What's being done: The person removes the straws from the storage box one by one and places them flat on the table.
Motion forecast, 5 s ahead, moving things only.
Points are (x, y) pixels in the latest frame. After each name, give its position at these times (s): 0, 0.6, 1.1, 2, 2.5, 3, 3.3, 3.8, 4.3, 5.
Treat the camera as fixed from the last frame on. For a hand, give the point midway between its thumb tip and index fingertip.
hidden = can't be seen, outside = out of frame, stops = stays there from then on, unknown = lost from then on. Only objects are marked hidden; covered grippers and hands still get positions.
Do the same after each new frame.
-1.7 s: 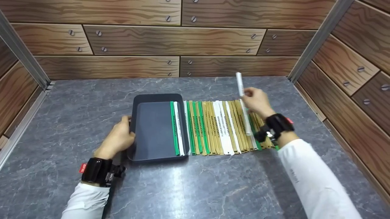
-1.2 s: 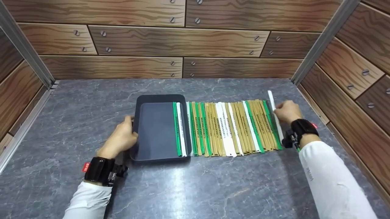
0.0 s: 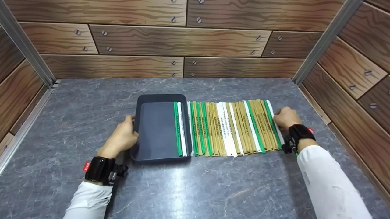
green paper-wrapped straw: (178, 129) (178, 129) (178, 129) (176, 128) (174, 119) (205, 104) (238, 107) (276, 112) (282, 121) (280, 122)
right hand: (279, 121) (262, 105) (200, 104) (178, 121) (178, 118) (209, 100) (241, 104) (277, 109) (286, 121) (285, 126)

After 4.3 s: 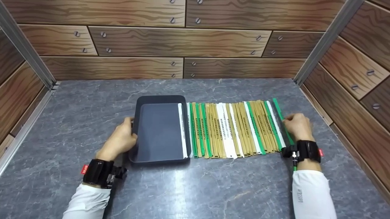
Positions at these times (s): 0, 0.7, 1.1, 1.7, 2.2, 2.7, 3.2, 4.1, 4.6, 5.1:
white paper-wrapped straw: (182, 130) (182, 130) (182, 130) (182, 130) (182, 130) (182, 130) (181, 132) (175, 127) (184, 110) (251, 106)
right hand: (287, 122) (286, 127) (284, 126) (280, 112) (206, 98) (178, 119) (177, 122) (178, 123) (187, 102) (252, 99)

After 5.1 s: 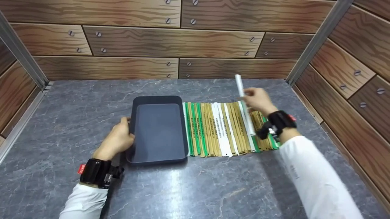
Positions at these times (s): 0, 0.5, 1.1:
white paper-wrapped straw: (245, 105) (275, 117) (276, 122)
right hand: (246, 98) (278, 115) (278, 119)

